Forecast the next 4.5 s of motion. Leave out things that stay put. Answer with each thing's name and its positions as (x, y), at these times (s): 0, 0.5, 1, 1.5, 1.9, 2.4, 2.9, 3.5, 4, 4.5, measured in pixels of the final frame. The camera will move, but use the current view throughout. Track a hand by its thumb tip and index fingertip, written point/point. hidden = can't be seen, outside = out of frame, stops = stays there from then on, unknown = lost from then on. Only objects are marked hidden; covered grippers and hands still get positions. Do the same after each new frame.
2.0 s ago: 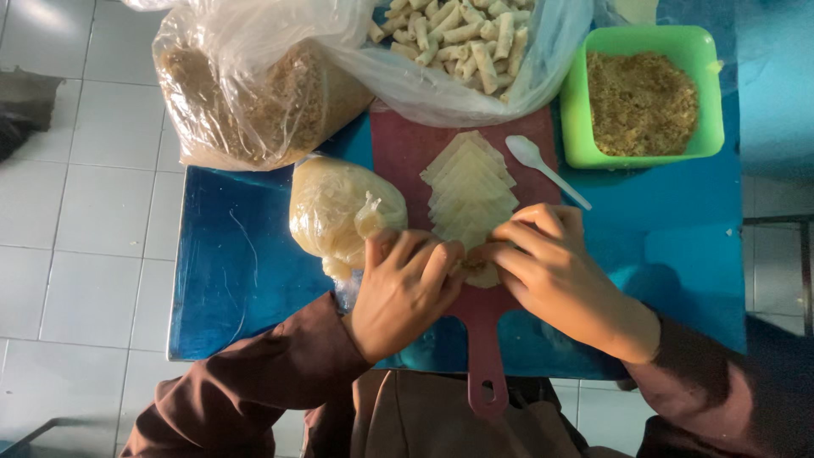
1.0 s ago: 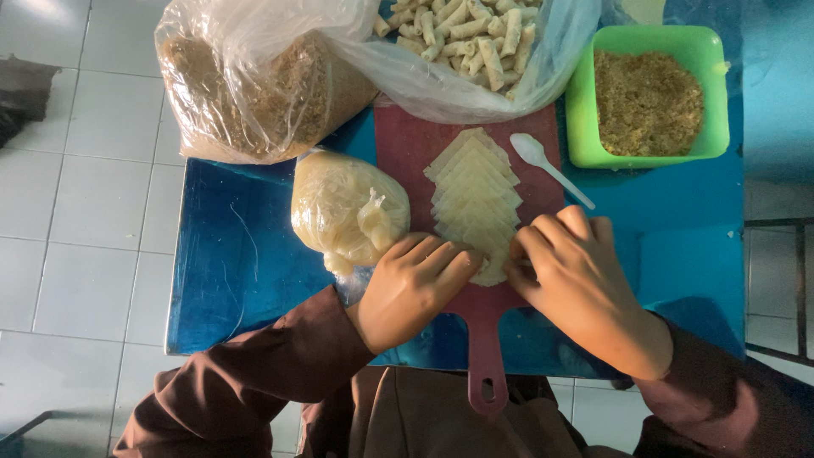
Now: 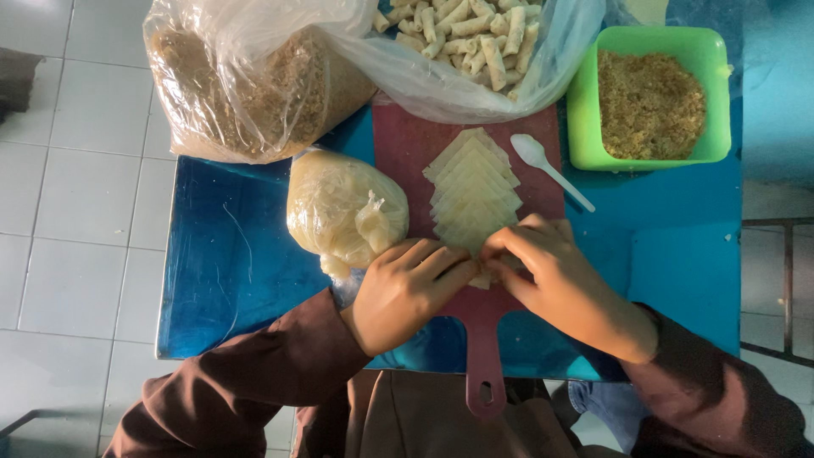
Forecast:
thin pale spring roll wrapper: (482, 267) (478, 269) (478, 273) (477, 262) (479, 260) (476, 254) (475, 252) (476, 239) (472, 222) (492, 183)
left hand: (452, 285)/(472, 264) (457, 291)/(459, 276) (465, 274)/(451, 265) (468, 269)/(461, 256) (454, 277)/(468, 257) (464, 269)/(465, 252) (444, 279)/(462, 247) (464, 259)/(471, 218) (447, 261)/(463, 220) (445, 259)/(460, 239)
right hand: (492, 275)/(491, 257) (495, 281)/(491, 266) (483, 297)/(484, 269) (485, 269)/(490, 253) (495, 281)/(487, 262) (493, 269)/(488, 256) (491, 264)/(489, 253) (497, 251)/(488, 236) (500, 240)/(483, 221) (513, 193)/(511, 174)

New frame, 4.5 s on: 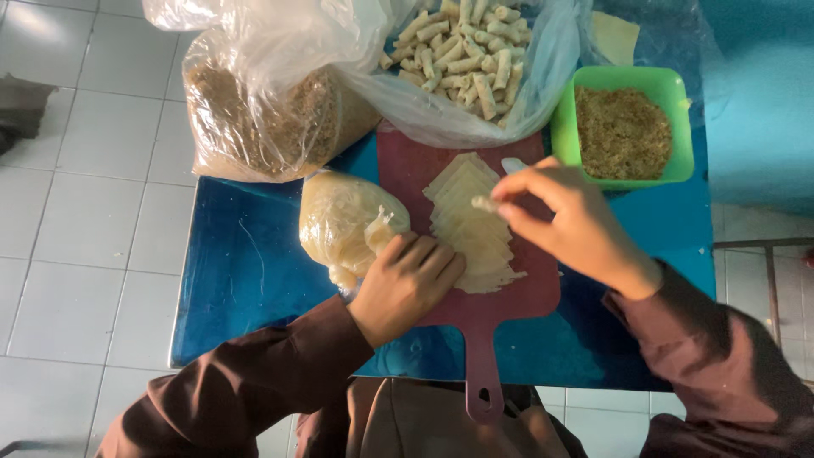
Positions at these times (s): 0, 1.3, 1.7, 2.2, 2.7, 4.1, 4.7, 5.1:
left hand: (442, 275)/(456, 257) (456, 261)/(437, 252) (454, 258)/(441, 244) (453, 257)/(456, 234) (452, 256)/(454, 231) (462, 275)/(465, 258) (457, 279)/(472, 263) (464, 275)/(466, 259)
right hand: (505, 212)/(502, 195) (571, 117)/(585, 108) (564, 127)/(570, 119) (572, 152)/(575, 152) (471, 264)/(463, 251) (502, 270)/(515, 258) (497, 267)/(505, 255) (486, 266)/(486, 248)

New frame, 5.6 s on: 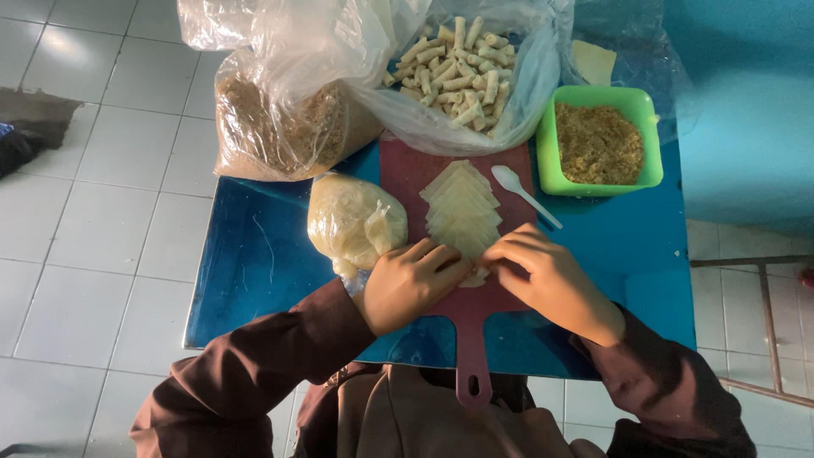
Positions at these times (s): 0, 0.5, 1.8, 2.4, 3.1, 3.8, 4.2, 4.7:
thin pale spring roll wrapper: (474, 271) (469, 272) (469, 264) (467, 264) (467, 261) (467, 257) (467, 252) (465, 244)
left hand: (454, 283)/(463, 268) (456, 285)/(457, 271) (460, 272)/(460, 259) (443, 280)/(455, 266) (442, 280)/(459, 259) (442, 270)/(459, 251) (445, 263)/(456, 244) (443, 257)/(454, 236)
right hand: (497, 270)/(488, 256) (479, 273)/(475, 261) (477, 271)/(481, 255) (478, 283)/(473, 268) (482, 266)/(476, 256) (475, 264)/(469, 254) (482, 256)/(479, 250) (478, 249)/(480, 243)

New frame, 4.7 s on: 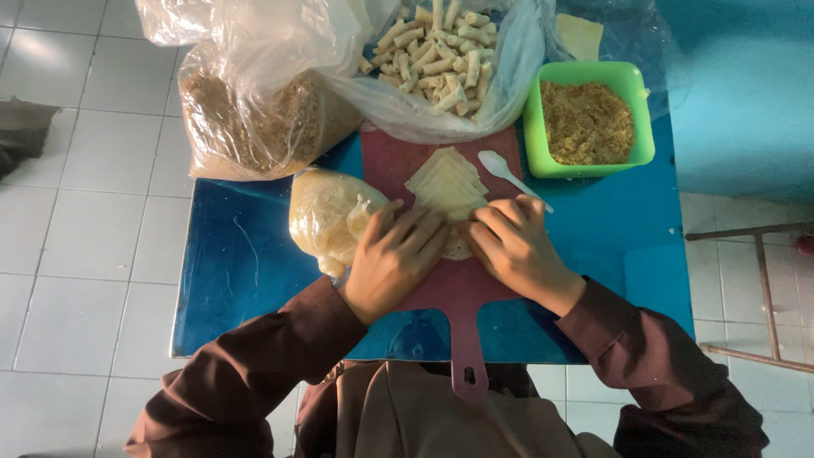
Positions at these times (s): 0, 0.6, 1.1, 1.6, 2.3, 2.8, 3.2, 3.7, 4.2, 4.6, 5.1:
thin pale spring roll wrapper: (457, 233) (458, 228) (458, 216) (486, 191) hidden hidden hidden hidden hidden hidden hidden
left hand: (436, 247)/(446, 225) (432, 248)/(444, 224) (433, 248)/(445, 213) (434, 248)/(445, 229) (443, 244)/(430, 237) (444, 245)/(435, 228) (440, 244)/(437, 225) (439, 243)/(436, 222) (442, 250)/(444, 224) (448, 246)/(444, 230) (425, 261)/(444, 240)
right hand: (471, 236)/(473, 230) (477, 243)/(466, 226) (481, 230)/(465, 212) (500, 192)/(498, 177) (580, 134)/(597, 139) (574, 137)/(577, 142) (505, 194)/(505, 189) (464, 254)/(454, 239) (465, 250)/(462, 239) (472, 249)/(466, 240) (465, 251)/(470, 242)

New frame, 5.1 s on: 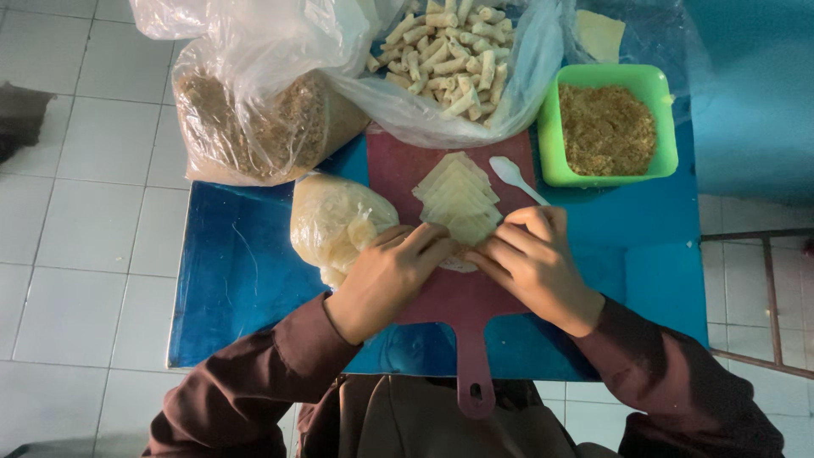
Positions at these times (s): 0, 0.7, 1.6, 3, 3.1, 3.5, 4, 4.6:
thin pale spring roll wrapper: (460, 248) (477, 247) (470, 251) (467, 251) (467, 252) (459, 245) stops
left hand: (430, 267)/(450, 246) (456, 258)/(465, 244) (438, 279)/(459, 258) (440, 276)/(455, 260) (445, 277)/(460, 263) (455, 257)/(447, 249) (456, 244)/(451, 236) (445, 266)/(451, 252)
right hand: (471, 256)/(477, 247) (500, 258)/(506, 246) (486, 256)/(479, 243) (506, 256)/(489, 250) (497, 265)/(479, 254) (467, 266)/(469, 250) (474, 251)/(478, 239) (473, 265)/(473, 251)

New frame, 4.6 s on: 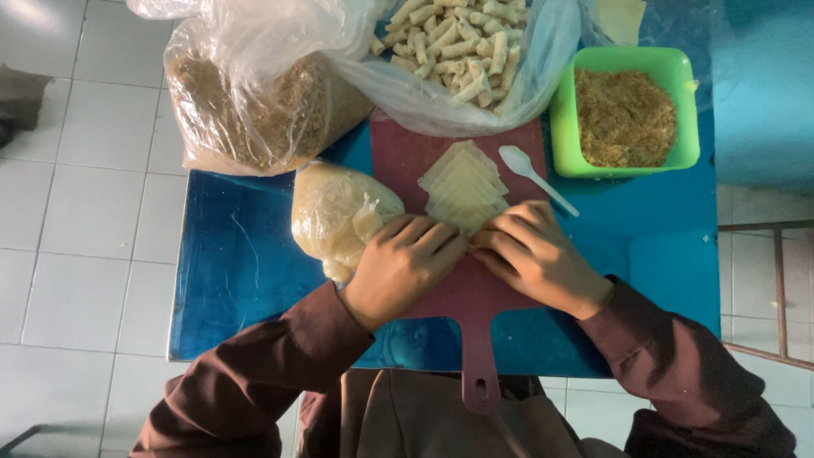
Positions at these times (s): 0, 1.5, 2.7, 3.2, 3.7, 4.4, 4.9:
thin pale spring roll wrapper: (469, 237) (470, 237) (468, 237) (469, 234) (468, 234) (462, 218) (510, 54)
left hand: (450, 258)/(456, 243) (459, 243)/(457, 226) (448, 249)/(457, 229) (440, 258)/(455, 225) (448, 258)/(458, 219) (435, 242)/(436, 222) (446, 233)/(437, 221)
right hand: (479, 256)/(479, 243) (477, 243)/(476, 229) (478, 248)/(478, 235) (478, 238)/(476, 227) (484, 244)/(483, 234) (485, 230)/(471, 209) (529, 80)/(539, 66)

